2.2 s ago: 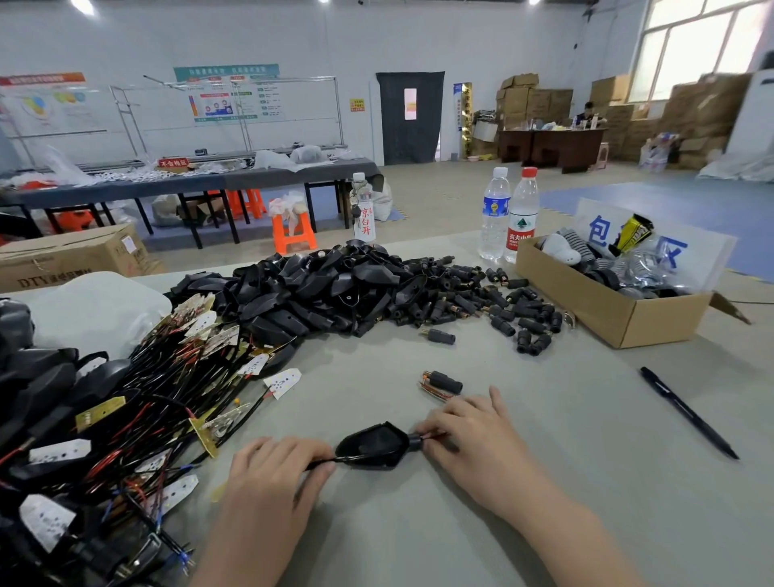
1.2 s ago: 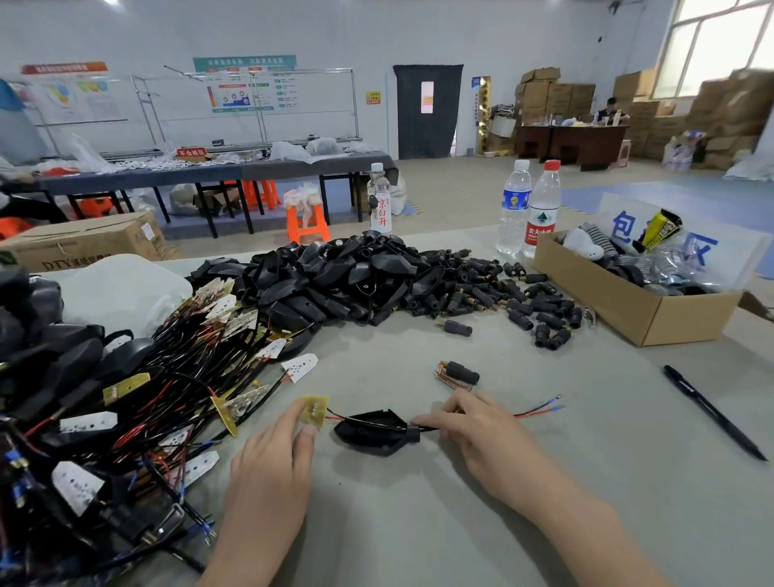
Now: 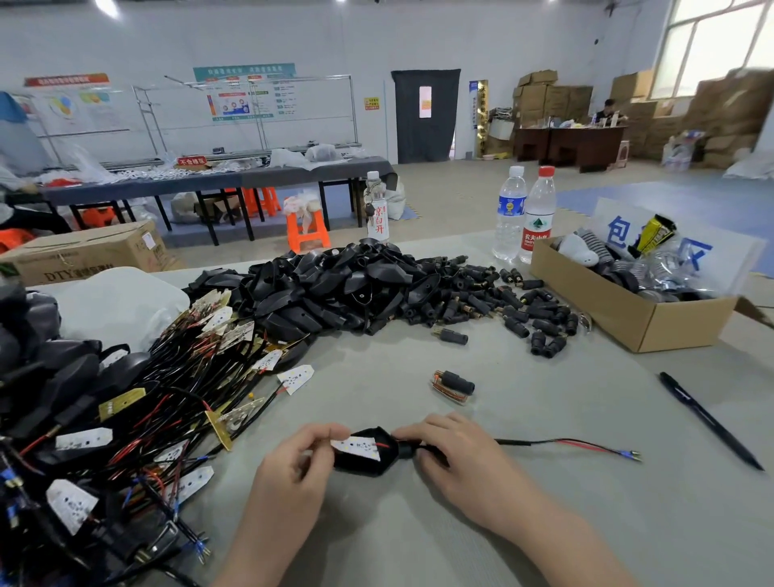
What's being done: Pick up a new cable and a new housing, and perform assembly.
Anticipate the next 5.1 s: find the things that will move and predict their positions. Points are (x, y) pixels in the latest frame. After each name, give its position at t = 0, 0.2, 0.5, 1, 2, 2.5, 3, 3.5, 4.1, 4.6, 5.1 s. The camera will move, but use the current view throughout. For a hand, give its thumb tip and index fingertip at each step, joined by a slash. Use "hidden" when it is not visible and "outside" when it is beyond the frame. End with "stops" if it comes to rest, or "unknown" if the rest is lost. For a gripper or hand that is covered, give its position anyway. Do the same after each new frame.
black plastic lamp housing: (370, 455) (370, 452) (373, 453) (367, 459) (363, 463) (360, 463) (289, 451) (219, 475) (186, 504) stops
black cable with LED board: (498, 442) (500, 442) (504, 448) (500, 452) (520, 464) (449, 450) (385, 422) (328, 462) (320, 472) (321, 474) (314, 470)
black rubber stem with threaded bolt: (456, 382) (456, 382) (456, 382) (456, 382) (456, 382) (456, 382) (456, 382) (456, 382) (452, 380) (462, 411) (447, 404)
left hand: (326, 445)/(351, 441) (339, 441)/(355, 433) (342, 448)/(350, 440) (345, 449)/(350, 441) (351, 448)/(365, 443) (346, 448)/(360, 441) (261, 443)/(272, 431) (374, 464)/(381, 445) (348, 441)/(350, 436) (346, 444)/(341, 458) (350, 440)/(325, 460)
right hand: (420, 447)/(387, 430) (417, 445)/(387, 430) (416, 448)/(386, 430) (411, 450)/(379, 435) (411, 440)/(395, 439) (439, 404)/(423, 396) (467, 402)/(453, 392) (389, 447)/(370, 419) (457, 409)/(447, 386) (452, 404)/(466, 406) (452, 407)/(434, 401)

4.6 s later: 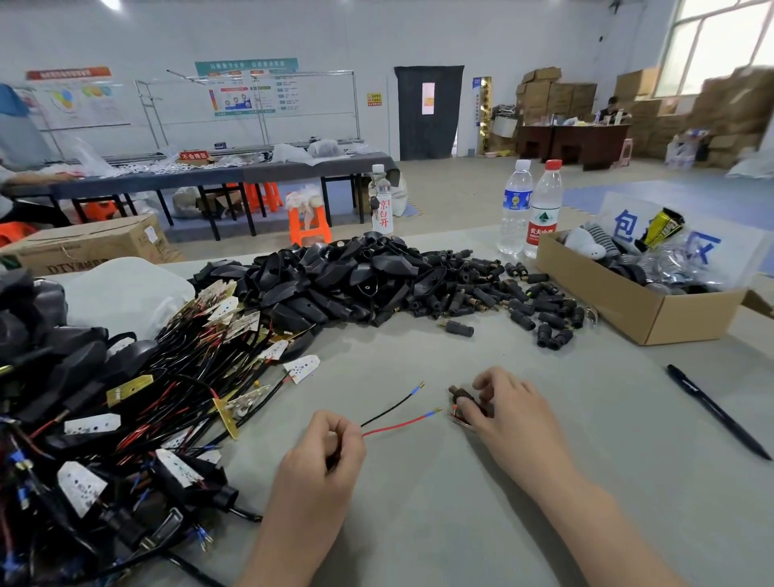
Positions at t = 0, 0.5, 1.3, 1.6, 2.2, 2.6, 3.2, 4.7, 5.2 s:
black cable with LED board: (331, 460) (324, 456) (317, 453) (317, 452) (318, 452) (317, 453) (337, 471) (344, 471) (345, 472)
black rubber stem with threaded bolt: (469, 401) (456, 393) (444, 379) (440, 381) (424, 393) (379, 422) (396, 415) (407, 412) (409, 412)
left hand: (355, 431)/(350, 444) (359, 426)/(335, 446) (352, 415)/(350, 428) (349, 413)/(349, 427) (348, 410)/(351, 425) (343, 412)/(354, 414) (321, 400)/(344, 422) (346, 426)/(337, 453) (350, 423)/(343, 448)
right hand: (460, 394)/(474, 396) (460, 397)/(443, 389) (442, 380)/(438, 369) (439, 383)/(429, 376) (428, 401)/(429, 379) (403, 414)/(386, 407) (421, 399)/(403, 397) (430, 397)/(410, 391) (435, 391)/(414, 389)

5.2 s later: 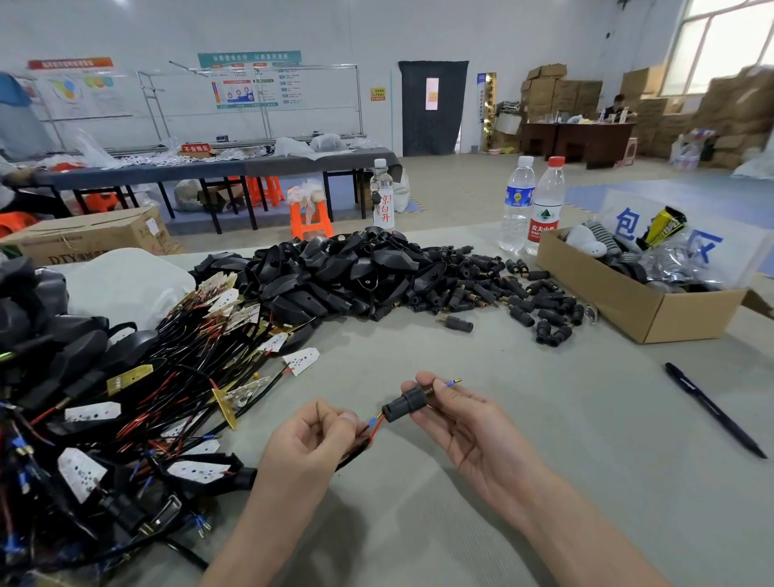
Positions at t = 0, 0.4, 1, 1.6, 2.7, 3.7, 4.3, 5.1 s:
black cable with LED board: (342, 462) (347, 457) (342, 454) (349, 453) (340, 454) (336, 436) (347, 435) (333, 439)
black rubber stem with threaded bolt: (406, 404) (406, 403) (398, 402) (394, 407) (378, 411) (395, 394) (389, 398) (390, 401)
left hand: (347, 415)/(340, 439) (352, 414)/(342, 438) (343, 414)/(331, 436) (338, 394)/(355, 431) (322, 390)/(340, 422) (352, 404)/(357, 405) (335, 395)/(337, 389) (354, 406)/(360, 401)
right hand: (433, 384)/(412, 382) (432, 386)/(411, 381) (425, 381)/(403, 377) (422, 381)/(398, 377) (413, 382)/(385, 378) (426, 380)/(406, 376) (421, 385)/(398, 381) (414, 391)/(398, 385)

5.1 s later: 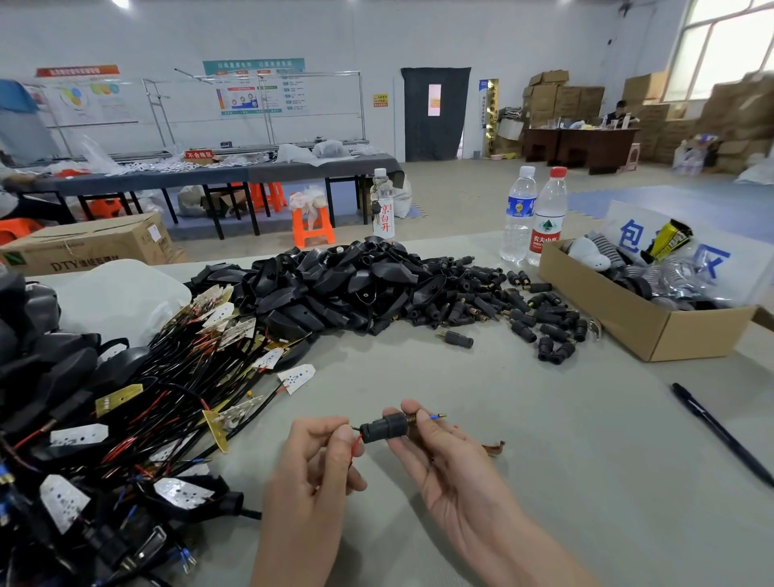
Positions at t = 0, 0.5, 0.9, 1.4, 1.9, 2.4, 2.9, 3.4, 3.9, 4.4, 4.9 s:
black plastic lamp housing: (200, 499) (200, 499) (200, 499) (200, 499) (226, 496) (245, 486) (243, 488) (246, 489) (235, 493) (231, 498) (230, 497)
black cable with LED board: (324, 471) (322, 481) (325, 479) (344, 480) (372, 458) (389, 446) (390, 436) (394, 441) (384, 439) (380, 439) (377, 437)
black rubber stem with threaded bolt: (385, 427) (388, 428) (393, 421) (411, 424) (445, 401) (459, 395) (456, 391) (460, 391) (454, 399) (438, 408) (426, 417)
left hand: (347, 436)/(353, 429) (358, 434)/(364, 426) (364, 454)/(372, 429) (379, 467)/(380, 445) (376, 464)/(372, 461) (364, 458)/(364, 454) (358, 446)/(355, 449) (362, 445)/(359, 448) (351, 445)/(349, 442) stops
right hand: (410, 417)/(394, 411) (416, 416)/(395, 412) (440, 400)/(404, 403) (444, 396)/(426, 397) (477, 380)/(456, 378) (494, 371)/(476, 367) (475, 379)/(457, 367) (478, 376)/(460, 368) (471, 374)/(458, 386) (457, 380)/(444, 391) (445, 388)/(431, 407)

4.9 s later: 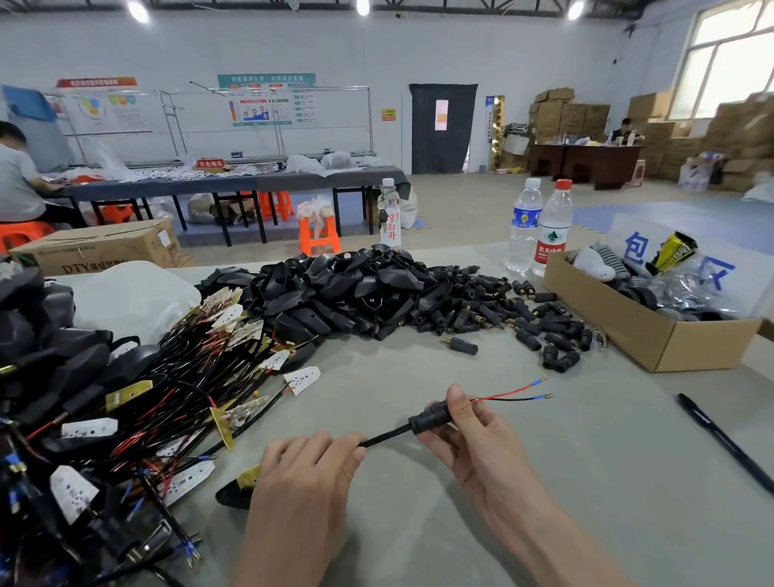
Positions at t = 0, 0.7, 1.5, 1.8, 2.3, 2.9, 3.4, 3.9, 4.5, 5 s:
black plastic lamp housing: (236, 493) (228, 506) (231, 519) (241, 519) (247, 514) (349, 469) (339, 478) (341, 469) (336, 469) (336, 464)
black cable with LED board: (382, 437) (374, 437) (374, 437) (374, 445) (429, 419) (440, 416) (459, 409) (446, 413) stops
black rubber stem with threaded bolt: (431, 419) (419, 416) (421, 421) (405, 433) (390, 443) (386, 445) (381, 443) (386, 441) (399, 434) (397, 431)
left hand: (352, 443)/(353, 444) (344, 445)/(347, 457) (347, 446)/(348, 443) (358, 445)/(357, 443) (373, 457)/(369, 443) (370, 462)/(371, 454) (367, 462)/(371, 455) (364, 461)/(356, 435) (365, 473)/(353, 447) (363, 474)/(349, 454)
right hand: (451, 389)/(436, 409) (441, 400)/(426, 399) (441, 399)/(416, 401) (419, 413)/(397, 410) (413, 411)/(382, 414) (459, 387)/(430, 397) (527, 371)/(499, 372) (408, 426)/(395, 423) (420, 420)/(405, 412) (419, 420)/(404, 410)

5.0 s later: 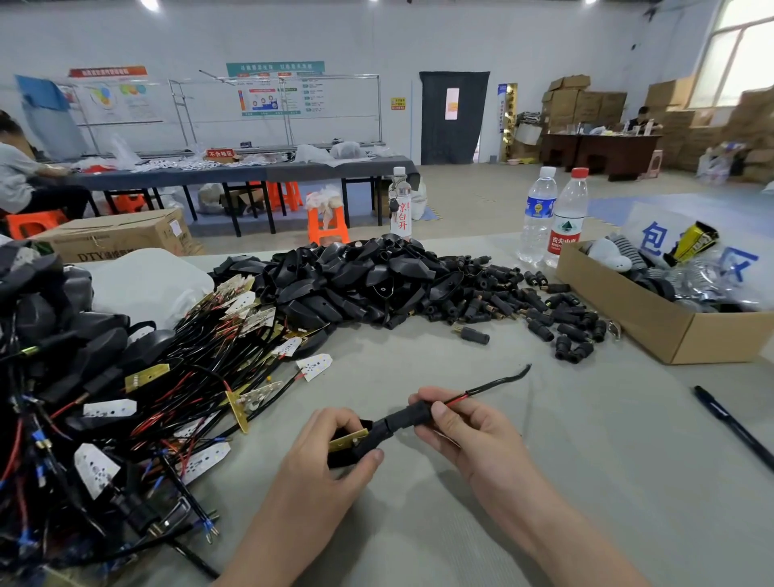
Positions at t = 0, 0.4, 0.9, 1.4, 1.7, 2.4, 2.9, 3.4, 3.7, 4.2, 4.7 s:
black plastic lamp housing: (350, 448) (348, 445) (354, 440) (358, 440) (359, 440) (371, 420) (353, 422) (355, 423) (353, 422) (338, 415) (345, 420)
black cable with LED board: (460, 397) (460, 394) (469, 397) (469, 407) (467, 411) (478, 403) (467, 407) (469, 405) (468, 405) (457, 391) (463, 395)
black rubber stem with threaded bolt: (410, 416) (408, 413) (412, 414) (409, 423) (407, 427) (418, 412) (407, 415) (410, 413) (411, 412) (391, 404) (400, 412)
left hand: (376, 458)/(363, 438) (374, 454)/(364, 437) (378, 452)/(367, 428) (389, 456)/(375, 411) (390, 457)/(377, 411) (356, 425)/(363, 427) (342, 412)/(339, 401) (345, 415)/(350, 405) (345, 416)/(353, 404) (329, 410)/(337, 399) (335, 415)/(345, 403)
right hand: (432, 406)/(416, 396) (430, 404)/(413, 393) (430, 396)/(423, 404) (420, 401)/(416, 418) (417, 409)/(412, 419) (435, 397)/(414, 395) (421, 406)/(400, 401) (435, 395)/(404, 396) (434, 395)/(399, 396) (476, 379)/(445, 377) (449, 387)/(424, 392)

